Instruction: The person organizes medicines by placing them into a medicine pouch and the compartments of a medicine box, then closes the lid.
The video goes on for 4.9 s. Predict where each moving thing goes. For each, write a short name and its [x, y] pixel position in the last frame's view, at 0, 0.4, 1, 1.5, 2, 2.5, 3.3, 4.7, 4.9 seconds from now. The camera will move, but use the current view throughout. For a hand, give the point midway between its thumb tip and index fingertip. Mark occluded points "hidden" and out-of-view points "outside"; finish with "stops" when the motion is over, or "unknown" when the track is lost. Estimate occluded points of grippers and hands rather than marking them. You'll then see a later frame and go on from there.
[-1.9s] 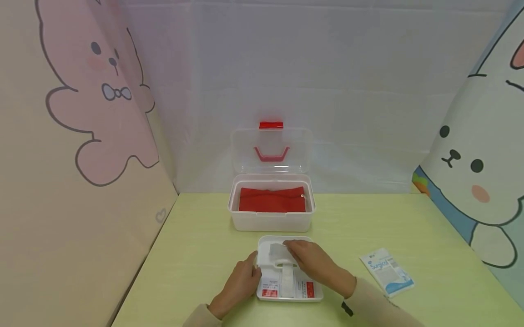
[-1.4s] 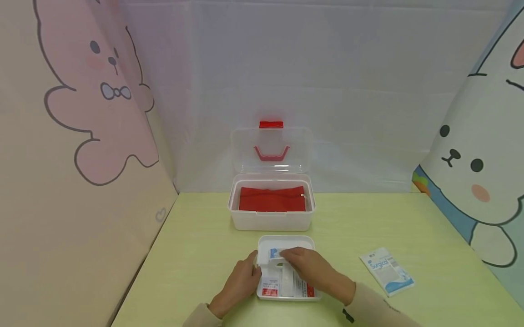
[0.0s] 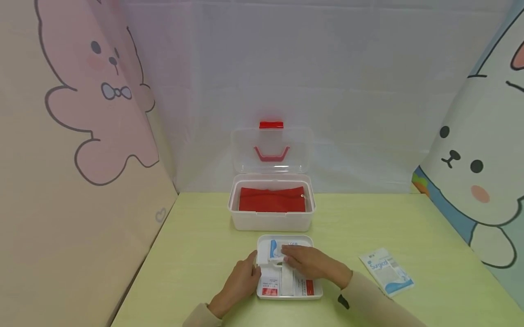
white and blue dressing packet: [386, 272] [386, 272] [386, 272] [386, 272] [386, 272] [385, 272] [383, 268] [382, 261] [381, 252]
right hand: [282, 255] [285, 256] [321, 242] [355, 246] [372, 251] [378, 260] [379, 261] [388, 242] [388, 234]

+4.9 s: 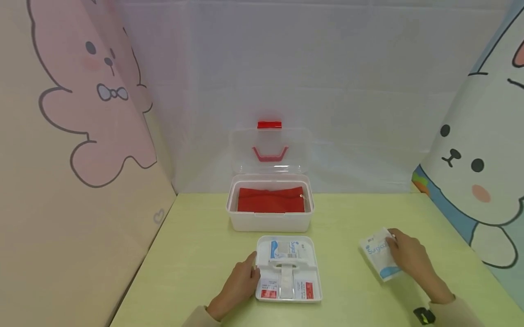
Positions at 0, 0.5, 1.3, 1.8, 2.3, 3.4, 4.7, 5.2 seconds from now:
white and blue dressing packet: [382, 254] [370, 226] [334, 213] [306, 221] [286, 249] [287, 251] stops
right hand: [388, 235] [380, 212] [338, 208] [303, 224] [285, 247] [277, 259] [309, 255] [317, 275]

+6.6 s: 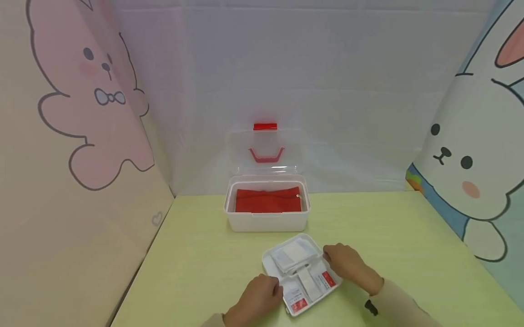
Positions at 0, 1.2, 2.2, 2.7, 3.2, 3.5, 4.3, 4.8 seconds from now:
white and blue dressing packet: [293, 254] [285, 262] [284, 264] [284, 264] [282, 265] [274, 254] [251, 203] [244, 182]
white compartment tray: [301, 273] [300, 273] [301, 273] [300, 273] [299, 273] [293, 262] [269, 212] [260, 187]
left hand: [275, 294] [308, 309] [285, 266] [266, 272] [260, 274] [251, 265] [227, 216] [227, 189]
right hand: [326, 259] [303, 244] [318, 250] [328, 270] [331, 273] [327, 260] [308, 211] [292, 188]

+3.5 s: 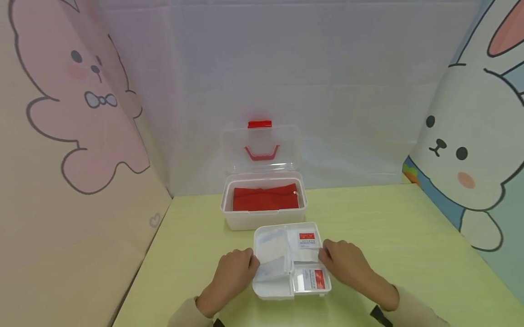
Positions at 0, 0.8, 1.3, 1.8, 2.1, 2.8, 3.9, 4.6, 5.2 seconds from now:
white and blue dressing packet: [272, 253] [247, 202] [240, 181] [243, 176] [239, 177] [239, 183] [238, 189] stops
white compartment tray: [291, 260] [265, 210] [256, 185] [256, 180] [253, 181] [251, 187] [251, 192] stops
left hand: [248, 263] [223, 215] [223, 189] [226, 181] [225, 180] [224, 184] [224, 190] stops
right hand: [325, 256] [304, 208] [287, 185] [283, 176] [277, 178] [276, 185] [273, 192] stops

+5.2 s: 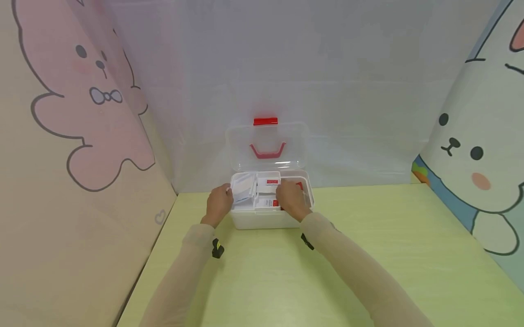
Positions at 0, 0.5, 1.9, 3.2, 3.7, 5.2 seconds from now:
white and blue dressing packet: [243, 187] [243, 188] [243, 188] [265, 199] [268, 206] [275, 230]
white compartment tray: [256, 191] [256, 191] [256, 191] [278, 201] [283, 208] [291, 234]
white medicine box with clear lid: [271, 203] [271, 203] [272, 203] [295, 212] [302, 219] [312, 242]
left hand: [230, 189] [228, 183] [232, 186] [251, 197] [254, 203] [259, 228]
right hand: [279, 188] [292, 171] [308, 181] [334, 191] [341, 196] [356, 218]

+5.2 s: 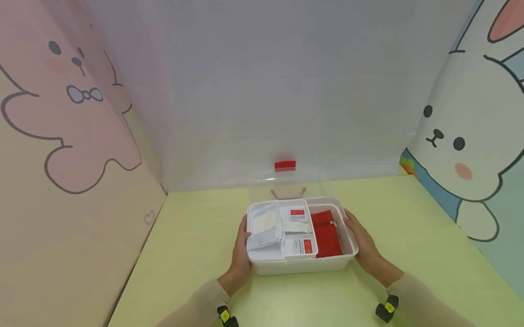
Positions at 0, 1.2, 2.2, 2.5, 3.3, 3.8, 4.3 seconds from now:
left hand: [248, 224] [238, 196] [247, 192] [248, 189] [248, 177] [244, 169] [241, 166]
right hand: [344, 211] [343, 187] [328, 188] [328, 185] [328, 172] [328, 168] [334, 167]

